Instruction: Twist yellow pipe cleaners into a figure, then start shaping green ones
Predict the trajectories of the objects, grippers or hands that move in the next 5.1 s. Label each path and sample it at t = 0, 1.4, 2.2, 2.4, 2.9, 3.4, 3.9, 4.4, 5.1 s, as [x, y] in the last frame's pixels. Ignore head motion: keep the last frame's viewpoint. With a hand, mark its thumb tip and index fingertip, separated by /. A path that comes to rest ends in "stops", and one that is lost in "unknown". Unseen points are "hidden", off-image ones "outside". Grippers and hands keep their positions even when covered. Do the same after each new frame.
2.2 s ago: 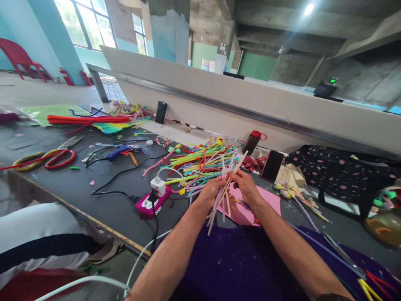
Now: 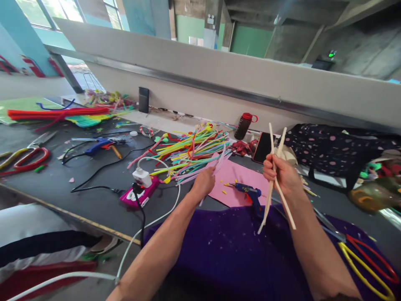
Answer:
pair of cream pipe cleaners: [274, 177] [246, 184] [225, 180] [219, 177] [221, 178] [220, 178] [213, 174] [211, 174] [216, 178]
single cream pipe cleaner: [272, 180] [245, 187] [224, 182] [220, 180] [221, 181] [221, 181] [214, 176] [212, 176] [216, 179]
blue hot glue gun: [251, 192] [251, 192] [251, 192] [251, 192] [252, 189] [268, 190] [267, 192] [267, 192] hidden
right hand: [272, 157]/[269, 159] [250, 165]/[246, 164] [249, 177]/[246, 168] [264, 189]/[262, 185] [250, 196]/[251, 183] [265, 193]/[268, 183] [240, 185]/[240, 184] [224, 187]/[223, 186] [239, 180]/[237, 181]

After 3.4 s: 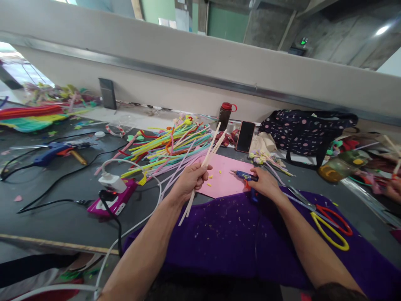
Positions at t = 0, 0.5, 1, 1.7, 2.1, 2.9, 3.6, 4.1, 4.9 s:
pair of cream pipe cleaners: [200, 173] [192, 170] [188, 171] [193, 173] [207, 191] [214, 191] [205, 178] [192, 176] [195, 179]
single cream pipe cleaner: [201, 176] [193, 172] [191, 172] [196, 175] [210, 191] [215, 192] [224, 194] [220, 203] [216, 207]
left hand: [209, 168]/[211, 169] [200, 163]/[202, 163] [199, 164]/[202, 164] [202, 166]/[207, 168] [219, 179]/[223, 185] [222, 183]/[225, 189] [211, 178]/[215, 181] [196, 176]/[201, 166] [196, 171]/[199, 166]
right hand: [247, 181]/[250, 171] [223, 176]/[223, 176] [208, 181]/[207, 180] [221, 172]/[220, 173] [226, 165]/[224, 166] [233, 161]/[231, 162] [234, 163]/[232, 162] [230, 167]/[227, 167] [227, 170]/[224, 170]

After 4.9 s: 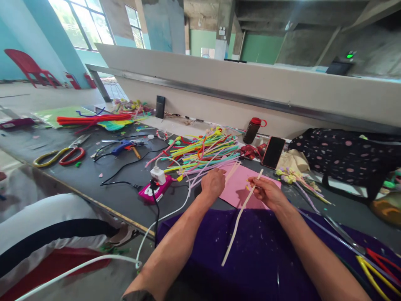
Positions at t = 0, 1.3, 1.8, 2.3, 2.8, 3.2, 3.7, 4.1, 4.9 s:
single cream pipe cleaner: [239, 215] [234, 212] [235, 214] [216, 223] [220, 234] [231, 216] [223, 186] [225, 178] [218, 178]
left hand: [223, 176]/[226, 173] [247, 187]/[247, 198] [248, 195]/[246, 200] [247, 191]/[246, 197] [249, 192]/[246, 197] [250, 194]/[247, 198] [231, 179]/[230, 181] [234, 173]/[230, 174] [222, 173]/[225, 171]
right hand: [253, 180]/[250, 180] [251, 180]/[247, 179] [257, 176]/[255, 176] [254, 176]/[249, 179] [249, 184]/[246, 184] [260, 175]/[260, 175] [259, 175]/[258, 172] [258, 175]/[255, 173] [256, 175]/[253, 174]

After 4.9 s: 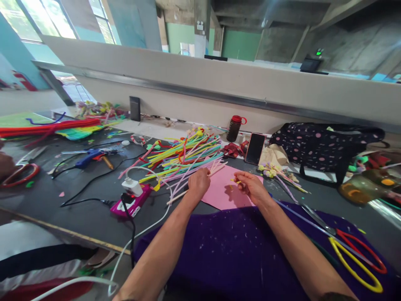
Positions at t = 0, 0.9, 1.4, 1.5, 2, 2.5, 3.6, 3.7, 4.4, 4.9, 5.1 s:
single cream pipe cleaner: [200, 182] [198, 183] [197, 192] stops
bunch of mint green pipe cleaners: hidden hidden hidden hidden [187, 152] [184, 151] [189, 141] [190, 138] [184, 140] [197, 124] [202, 136]
yellow pipe cleaner: hidden hidden hidden hidden hidden hidden [189, 141] [190, 138] [184, 140] [198, 123] [203, 136]
yellow pipe cleaner: hidden hidden hidden hidden hidden hidden [189, 139] [189, 137] [184, 138] [196, 121] [202, 134]
left hand: [205, 177]/[208, 173] [208, 176]/[209, 176] [205, 158]/[199, 148] [198, 152]/[189, 142] [199, 145]/[199, 145] [196, 142]/[189, 138] [199, 135]/[196, 131] [200, 133]/[197, 131] [190, 133]/[188, 132] [209, 115]/[206, 110] [214, 129]/[212, 130]
right hand: [237, 176]/[235, 175] [237, 177]/[234, 178] [238, 177]/[234, 178] [238, 177]/[234, 179] [237, 177]/[234, 178] [235, 178]/[232, 180] [233, 180]/[230, 181] stops

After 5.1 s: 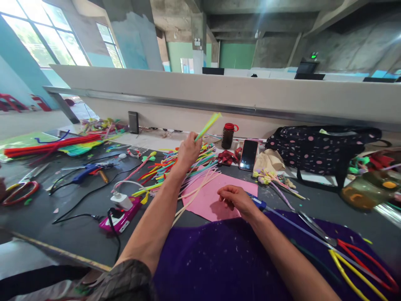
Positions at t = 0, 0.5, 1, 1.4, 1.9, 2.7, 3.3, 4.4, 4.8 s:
bunch of mint green pipe cleaners: [190, 147] [205, 178] [205, 197] [202, 197] [202, 198] [200, 196] [203, 198] [185, 171] [181, 172]
yellow pipe cleaner: [190, 147] [211, 178] [212, 198] [210, 197] [210, 199] [256, 225] [239, 225] [248, 229] [248, 229]
yellow pipe cleaner: [189, 145] [206, 176] [207, 194] [204, 193] [204, 194] [203, 191] [209, 192] [248, 218] [247, 218]
left hand: [201, 140]/[200, 140] [223, 169]/[220, 175] [226, 185]/[221, 195] [221, 185]/[216, 194] [220, 186]/[216, 195] [214, 187]/[213, 191] [222, 187]/[222, 196] [199, 160]/[198, 165] [188, 166]/[187, 166]
right hand: [221, 193]/[219, 194] [231, 181]/[229, 180] [230, 183]/[230, 183] [229, 186]/[229, 183] [229, 184]/[228, 183] [255, 168]/[253, 175] [237, 177]/[234, 180] [243, 173]/[240, 179] [239, 175]/[236, 181]

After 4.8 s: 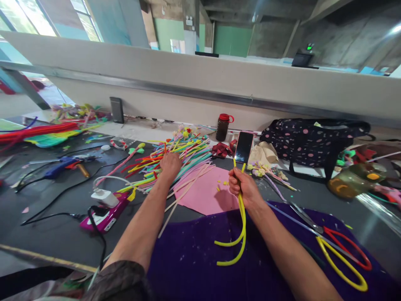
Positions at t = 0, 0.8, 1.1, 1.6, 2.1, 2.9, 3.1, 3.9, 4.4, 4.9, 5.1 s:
yellow pipe cleaner: [243, 224] [237, 229] [237, 229] [237, 229] [236, 232] [235, 233] [235, 233] [233, 235] [232, 225] [243, 210] [240, 213]
yellow pipe cleaner: [242, 213] [244, 214] [244, 214] [244, 214] [244, 217] [244, 217] [244, 218] [242, 218] [242, 213] [245, 205] [243, 208]
yellow pipe cleaner: hidden hidden hidden hidden hidden [163, 161] [163, 161] [166, 151] [220, 176] [245, 207] [242, 210]
right hand: [235, 169]/[231, 175] [233, 171]/[230, 176] [232, 171]/[229, 177] [231, 172]/[228, 178] [228, 174]/[226, 179] [227, 175]/[224, 180] [226, 175]/[224, 180] [227, 175]/[223, 180] [236, 170]/[232, 170] [257, 159]/[253, 166] [248, 162]/[246, 169]

